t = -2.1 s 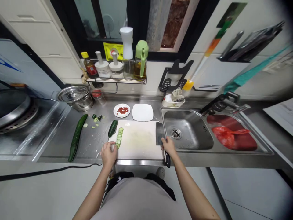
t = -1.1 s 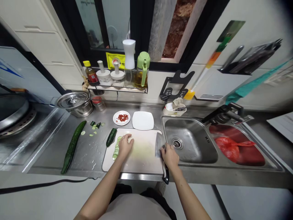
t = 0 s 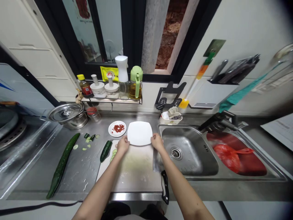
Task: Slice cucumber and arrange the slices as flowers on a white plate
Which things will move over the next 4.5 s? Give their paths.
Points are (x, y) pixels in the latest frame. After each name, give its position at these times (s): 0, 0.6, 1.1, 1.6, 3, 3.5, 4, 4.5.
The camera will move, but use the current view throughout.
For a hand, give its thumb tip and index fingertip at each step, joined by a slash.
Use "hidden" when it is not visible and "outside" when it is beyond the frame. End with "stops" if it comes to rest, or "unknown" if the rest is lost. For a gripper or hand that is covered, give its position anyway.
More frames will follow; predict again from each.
white square plate: (140, 133) (136, 157) (135, 159) stops
small pale vegetable scrap: hidden (141, 128) (141, 128) (141, 128) (141, 128) (140, 126) (122, 127) hidden
left hand: (127, 143)/(128, 138) (121, 168)/(122, 161) (120, 170)/(122, 163) (120, 169)/(119, 162) (110, 170)/(106, 167) (109, 169)/(106, 167) (108, 168)/(106, 166) (110, 171)/(108, 170)
right hand: (153, 138)/(152, 136) (152, 163)/(150, 160) (151, 165)/(149, 162) (151, 164)/(150, 160) (148, 139)/(149, 136) (141, 128)/(141, 126) (123, 128)/(122, 127) (118, 144)/(116, 141)

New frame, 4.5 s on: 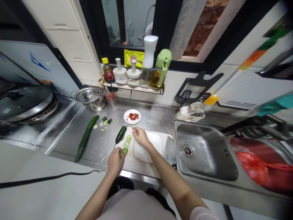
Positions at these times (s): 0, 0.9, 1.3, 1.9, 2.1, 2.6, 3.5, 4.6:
thin cucumber slice: (123, 153) (138, 143) (140, 141) (144, 145) (144, 146) (144, 145) (146, 146) (148, 137)
left hand: (124, 154)/(122, 152) (138, 142)/(135, 137) (140, 142)/(139, 139) (141, 143)/(143, 141) (141, 144)/(144, 143) (142, 142)/(141, 149) (146, 144)/(143, 141) (147, 137)/(147, 133)
right hand: (133, 132)/(131, 129) (139, 142)/(139, 143) (142, 140)/(142, 141) (143, 141)/(146, 145) (145, 142)/(145, 146) (147, 142)/(146, 144) (148, 146)/(147, 148) (150, 138)/(149, 139)

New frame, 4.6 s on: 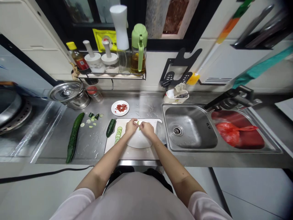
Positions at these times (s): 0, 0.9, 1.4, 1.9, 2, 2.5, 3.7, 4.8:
thin cucumber slice: hidden hidden hidden hidden hidden hidden (114, 147) (127, 138)
left hand: (138, 125)/(138, 121) (138, 124)/(138, 121) (138, 124)/(138, 121) (138, 124)/(138, 121) (138, 123)/(138, 121) (133, 124)/(132, 122) (115, 146)/(114, 145) (126, 139)/(124, 138)
right hand: (141, 125)/(141, 127) (140, 127)/(140, 127) (140, 128)/(140, 127) (140, 128)/(140, 127) (141, 127)/(140, 126) (144, 127)/(143, 125) (156, 140)/(155, 136) (148, 137)/(148, 131)

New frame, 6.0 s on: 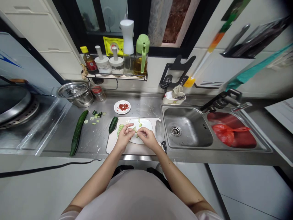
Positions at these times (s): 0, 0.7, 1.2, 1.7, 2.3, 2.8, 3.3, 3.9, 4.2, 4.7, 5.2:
thin cucumber slice: (135, 131) (137, 131) (139, 128) (140, 121) stops
left hand: (136, 131)/(134, 124) (137, 130)/(135, 124) (138, 127)/(136, 126) (137, 123)/(137, 122) (137, 122)/(138, 121) (137, 122)/(137, 121) (139, 121)/(138, 122) (139, 121)/(138, 122) (135, 121)/(135, 121) (117, 137)/(117, 137) (119, 139)/(117, 139)
right hand: (137, 132)/(138, 134) (138, 132)/(139, 133) (142, 127)/(142, 127) (142, 121)/(141, 121) (142, 121)/(141, 120) (142, 121)/(142, 120) (144, 121)/(145, 122) (145, 120)/(145, 121) (150, 120)/(150, 121) (160, 129)/(159, 129) (160, 132)/(159, 132)

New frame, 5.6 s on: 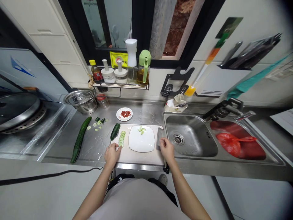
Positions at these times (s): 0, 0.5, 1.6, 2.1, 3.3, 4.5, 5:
thin cucumber slice: (120, 145) hidden (134, 136) (136, 135) (146, 140) (149, 139) (149, 139)
right hand: (161, 140)/(159, 141) (159, 140)/(158, 141) (136, 136)/(135, 137) (138, 138)/(138, 140) (148, 143)/(148, 145) (151, 143)/(150, 141) (151, 142)/(150, 141)

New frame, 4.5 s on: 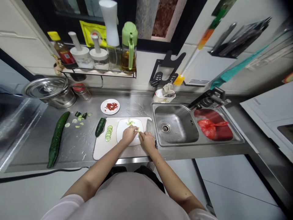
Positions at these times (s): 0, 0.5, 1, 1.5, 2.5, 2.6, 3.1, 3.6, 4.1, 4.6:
thin cucumber slice: hidden hidden hidden hidden (108, 137) (108, 137) (108, 137) (108, 137) (109, 137) (127, 141)
left hand: (137, 131)/(138, 129) (137, 131)/(138, 129) (137, 130)/(138, 129) (137, 130)/(138, 129) (108, 139)/(105, 138) (108, 139)/(105, 138) (108, 140)/(105, 139) (108, 140)/(106, 138) (109, 137)/(108, 137) (128, 140)/(126, 139)
right hand: (140, 135)/(140, 134) (140, 134)/(139, 133) (140, 134)/(140, 133) (142, 133)/(141, 130) (146, 133)/(145, 131) (147, 133)/(146, 131) (146, 137)/(144, 135) (146, 138)/(144, 135) (146, 137)/(144, 135) (127, 139)/(127, 140)

